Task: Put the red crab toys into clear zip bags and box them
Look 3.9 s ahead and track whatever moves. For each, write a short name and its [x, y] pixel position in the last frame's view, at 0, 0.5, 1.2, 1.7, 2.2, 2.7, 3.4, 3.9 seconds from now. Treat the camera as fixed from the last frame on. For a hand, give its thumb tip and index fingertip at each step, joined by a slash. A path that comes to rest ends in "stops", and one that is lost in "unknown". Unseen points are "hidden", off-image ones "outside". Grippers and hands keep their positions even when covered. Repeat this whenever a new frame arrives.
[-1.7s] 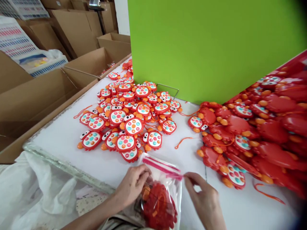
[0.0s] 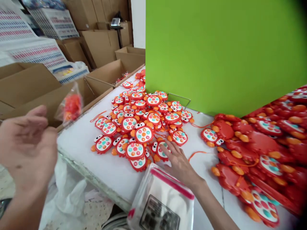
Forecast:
red crab toy: [162, 150] [184, 157] [187, 221] [174, 188] [175, 197] [162, 222] [166, 223] [166, 225]
clear zip bag: [163, 201] [163, 201] [163, 201] [163, 206] [159, 207] [165, 202] [168, 206] [166, 210]
pink peel-off strip: hidden hidden hidden hidden hidden [173, 180] [175, 183] [213, 221]
left hand: [68, 131]/[62, 124] [170, 208]/[173, 198] [161, 195]/[171, 190] [167, 204]/[170, 206] [159, 178]/[158, 185] [161, 179]/[159, 183] [158, 185]/[161, 193] [157, 184]/[156, 187]
right hand: [168, 162]/[159, 146] [185, 162]/[181, 152] outside/[193, 205] [182, 200]/[182, 183] [187, 213]/[181, 191] [169, 202]/[167, 205] [199, 197]/[196, 198] [223, 227]/[220, 219]

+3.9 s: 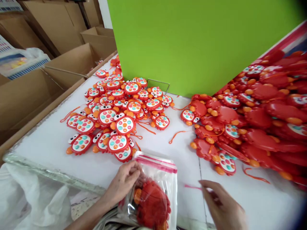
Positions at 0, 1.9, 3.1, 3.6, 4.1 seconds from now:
red crab toy: [162, 121] [163, 139] hidden [159, 172] [161, 181]
clear zip bag: hidden [151, 181] [151, 181] [151, 191] [147, 196]
pink peel-off strip: [193, 187] [208, 192] stops
left hand: [143, 170]/[142, 174] [154, 181]/[157, 181] [151, 180]/[157, 177] [154, 191]/[160, 190] [143, 166]/[145, 169]
right hand: [200, 189]/[198, 184] [180, 139]/[175, 141] unknown

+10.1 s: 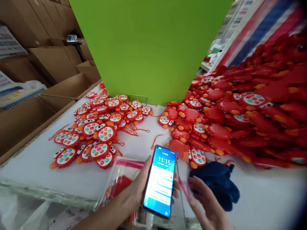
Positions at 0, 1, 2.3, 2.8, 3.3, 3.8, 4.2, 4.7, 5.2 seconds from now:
black smartphone: [160, 181] [156, 181] [153, 184] [155, 188] [155, 190] [158, 184] [169, 185] [169, 178] [169, 187]
left hand: [151, 154]/[176, 176] [145, 153]/[171, 173] [148, 157]/[164, 174] [151, 160]/[167, 176] [153, 162]/[169, 183] [155, 158]/[167, 176] [167, 159]/[179, 171] [165, 155]/[177, 165] [166, 162]/[179, 173]
right hand: [190, 197]/[192, 179] [154, 202]/[171, 175] [166, 185]/[165, 172] [161, 172]/[169, 164] [160, 174]/[165, 166] [203, 185]/[209, 175] [183, 197]/[182, 176] [174, 208]/[174, 188] [181, 195]/[182, 177]

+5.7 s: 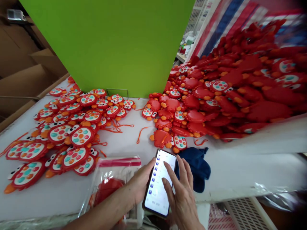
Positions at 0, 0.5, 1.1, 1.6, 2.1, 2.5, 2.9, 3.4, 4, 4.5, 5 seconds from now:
red crab toy: [107, 192] [107, 192] [107, 192] [113, 201] [117, 201] [120, 201] [116, 201] [116, 204] [118, 202] [120, 198] [120, 196]
clear zip bag: [113, 187] [113, 187] [113, 187] [121, 192] [125, 194] [127, 196] [123, 196] [124, 195] [123, 196] [126, 195] [128, 194]
black smartphone: [160, 183] [178, 168] [193, 169] [175, 172] stops
pink peel-off strip: hidden hidden hidden [122, 162] [121, 163] [121, 163] [114, 163] [120, 162] [117, 163] [154, 147] [147, 159]
left hand: [155, 158]/[167, 166] [172, 146]/[183, 157] [195, 155]/[196, 158] [106, 177]/[110, 168] [98, 171]/[100, 162] [98, 169]/[97, 173] [99, 168]/[104, 174] [97, 173]/[103, 176] [98, 173]/[105, 172] [91, 173]/[97, 175] [93, 173]/[97, 173]
right hand: [166, 179]/[164, 162] [210, 180]/[208, 171] [215, 181]/[212, 175] [151, 187]/[150, 178] [126, 175]/[129, 178] [131, 174]/[133, 180] [111, 170]/[110, 169] [102, 170]/[101, 173] [114, 160]/[111, 163] [164, 139]/[165, 137] [143, 150]/[144, 148]

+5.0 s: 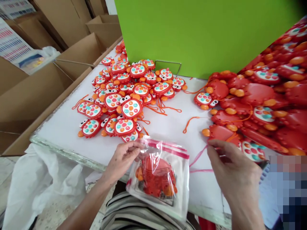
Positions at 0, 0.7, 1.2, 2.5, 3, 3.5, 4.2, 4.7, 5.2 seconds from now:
clear zip bag: hidden hidden hidden [167, 171] [155, 148] [155, 148] [151, 145] [163, 168] [161, 174]
pink peel-off strip: [199, 155] [195, 166] [186, 140] stops
right hand: [204, 146]/[203, 142] [196, 148]/[196, 141] [192, 149]/[190, 142] [180, 169]/[170, 174] unknown

